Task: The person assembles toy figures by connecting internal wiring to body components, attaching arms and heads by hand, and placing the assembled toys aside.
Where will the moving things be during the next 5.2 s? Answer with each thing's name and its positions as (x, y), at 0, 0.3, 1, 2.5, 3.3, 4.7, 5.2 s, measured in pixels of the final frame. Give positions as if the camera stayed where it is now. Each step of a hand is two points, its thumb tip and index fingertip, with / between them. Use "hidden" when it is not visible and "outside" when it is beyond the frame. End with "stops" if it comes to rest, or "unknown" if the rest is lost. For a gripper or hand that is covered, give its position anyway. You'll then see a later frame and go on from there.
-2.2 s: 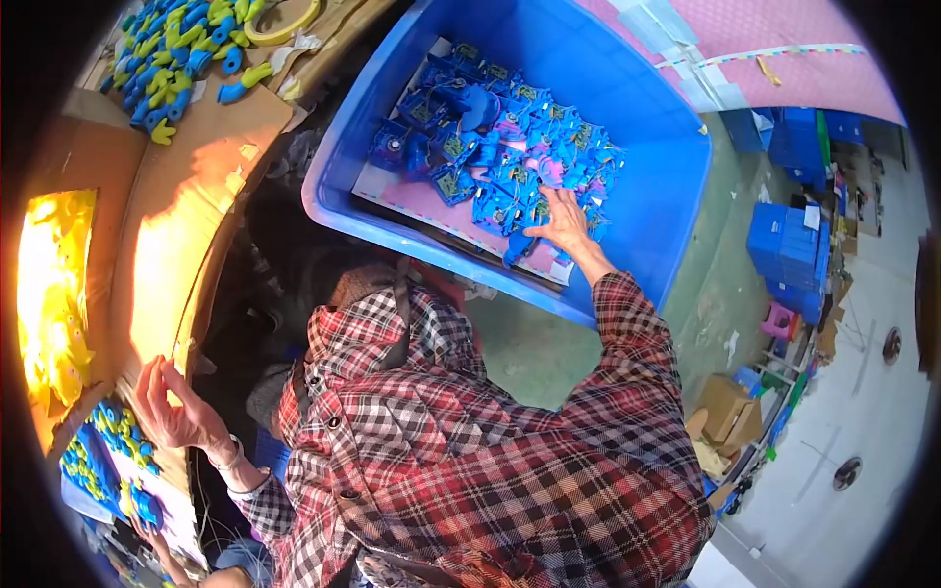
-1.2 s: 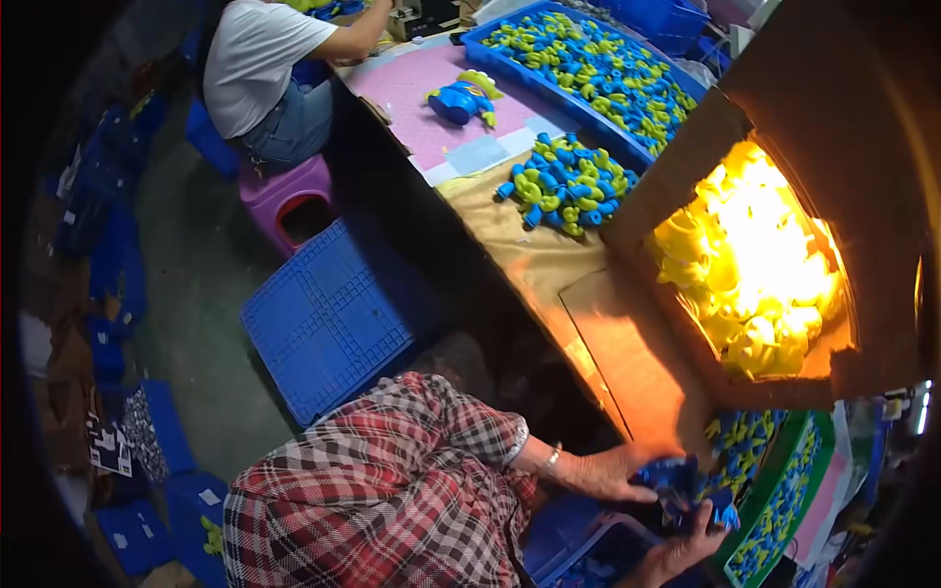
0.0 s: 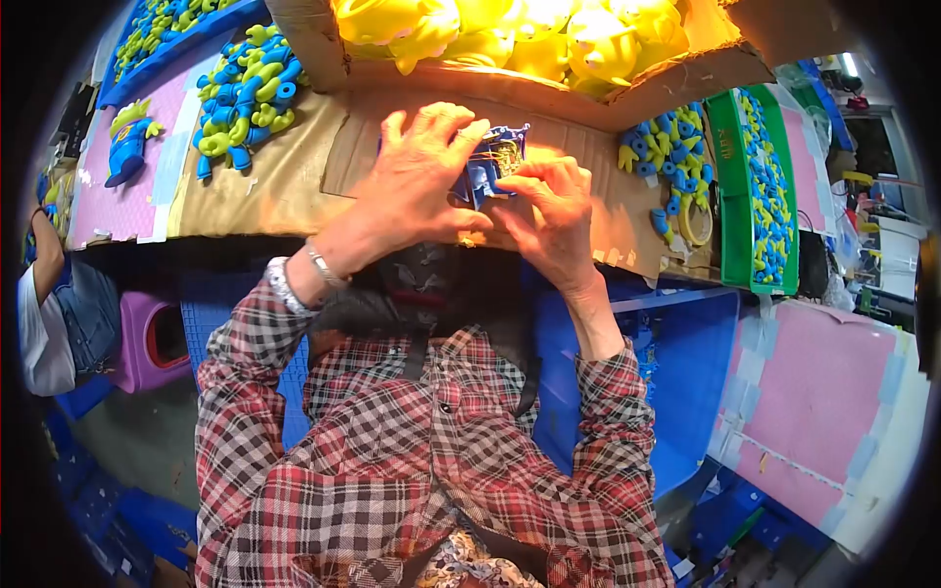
blue wired toy body shell: (478, 162) (476, 162) (484, 161) (486, 162) (489, 163) (389, 169) (389, 169)
blue and green toy arm: hidden hidden hidden hidden hidden (565, 145) (409, 125)
left hand: (476, 213)/(481, 122) (474, 206)/(486, 130) (489, 195)/(492, 133) (471, 170)/(469, 164) (476, 169)/(481, 161) (285, 137)/(265, 121) (271, 148)/(259, 137)
right hand: (502, 213)/(505, 187) (501, 209)/(502, 195) (539, 206)/(546, 198) (481, 165)/(503, 150) (491, 157)/(504, 145) (567, 152)/(571, 140) (421, 136)/(419, 121)

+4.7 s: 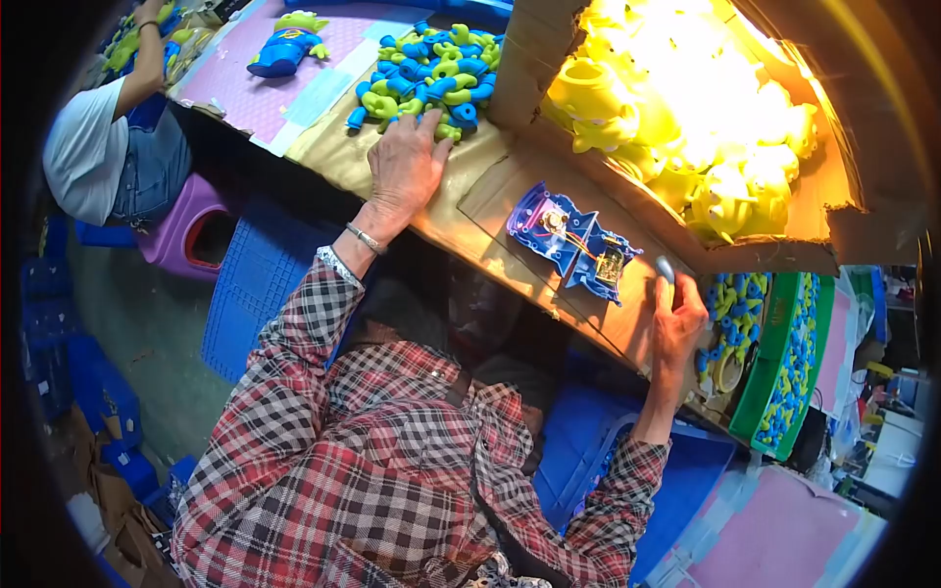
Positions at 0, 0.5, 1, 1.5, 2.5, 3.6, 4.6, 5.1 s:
blue wired toy body shell: (573, 244) (573, 244) (573, 244) (573, 244) (568, 240) (580, 268) stops
blue and green toy arm: (665, 270) (565, 196) (602, 197) (583, 208) (590, 217) (597, 203) (608, 212) (608, 212)
blue and green toy arm: hidden (432, 127) (439, 144) (514, 239) (528, 250) (530, 242) stops
left hand: (449, 142)/(439, 117) (432, 143)/(430, 127) (442, 153)/(442, 131) (523, 232)/(519, 215) (524, 231)/(523, 216) (581, 198)/(573, 194) (591, 204)/(572, 196) (598, 209)/(574, 200)
right hand: (664, 277)/(670, 269) (569, 212)/(574, 199) (598, 211)/(604, 199) (577, 220)/(586, 208) (580, 226)/(587, 218) (595, 203)/(590, 208) (709, 138)/(717, 142) (698, 101)/(707, 95)

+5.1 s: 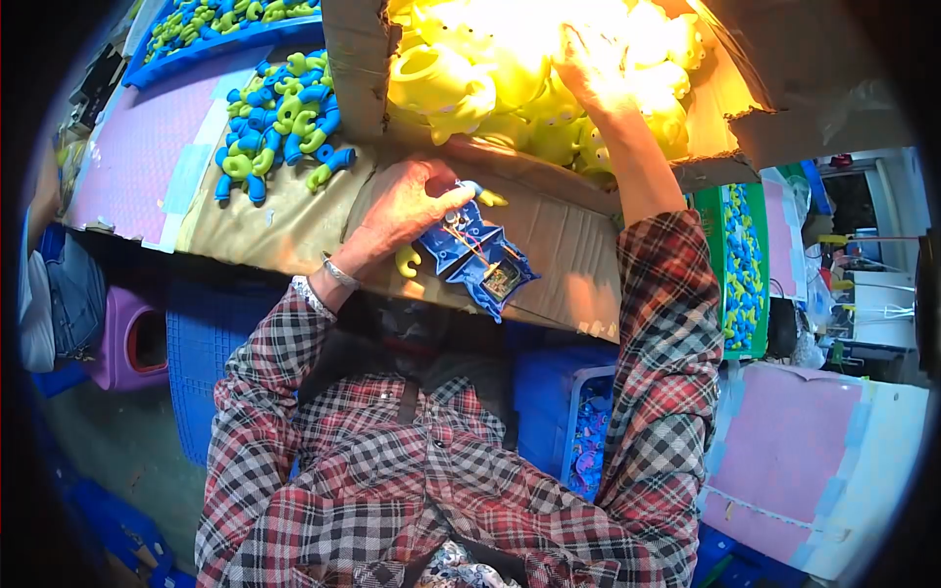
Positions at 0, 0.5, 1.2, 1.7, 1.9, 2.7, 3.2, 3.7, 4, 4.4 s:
yellow-green three-eyed toy head: hidden (606, 31) (396, 214) (337, 204) (339, 204) (342, 202) (537, 165) (567, 138) (555, 156) (503, 158)
yellow-green three-eyed toy head: hidden hidden (549, 231) (537, 203) (561, 209) (604, 163) (610, 162) (627, 159) (634, 175) hidden
left hand: (474, 192)/(450, 189) (473, 195)/(446, 187) (428, 254)/(399, 193) (362, 220)/(333, 184) (368, 220)/(329, 183) (376, 217)/(325, 177) (555, 176)/(547, 131) (598, 146)/(590, 113) (586, 167)/(576, 127) (515, 168)/(513, 128)
right hand: (559, 44)/(568, 34) (602, 24)/(610, 32) (458, 214)/(471, 209) (506, 213)/(564, 181) (531, 207)/(592, 186) (561, 162)/(620, 148) (567, 163)/(641, 146) (600, 175)/(648, 142) (607, 189)/(653, 148) (616, 129)/(652, 79)

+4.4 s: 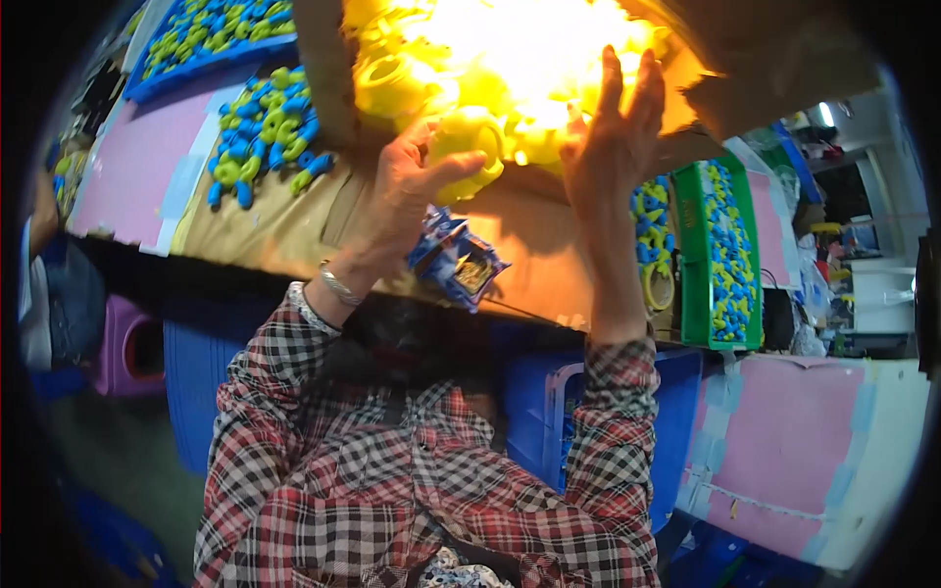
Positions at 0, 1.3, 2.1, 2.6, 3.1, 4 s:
blue wired toy body shell: (456, 259) (433, 235) (463, 253) (471, 249) (453, 231) (426, 241)
yellow-green three-eyed toy head: (465, 150) (382, 205) (375, 200) (366, 210) (380, 194) (394, 211)
left hand: (474, 156)/(475, 123) (400, 201)/(403, 176) (430, 238)/(446, 217) (437, 246)/(440, 238) (431, 231)/(430, 175) (393, 212)/(390, 179)
right hand: (577, 117)/(604, 63) (422, 275)/(445, 204) (474, 298)/(498, 224) (476, 287)/(511, 222) (430, 272)/(484, 195) (427, 273)/(418, 196)

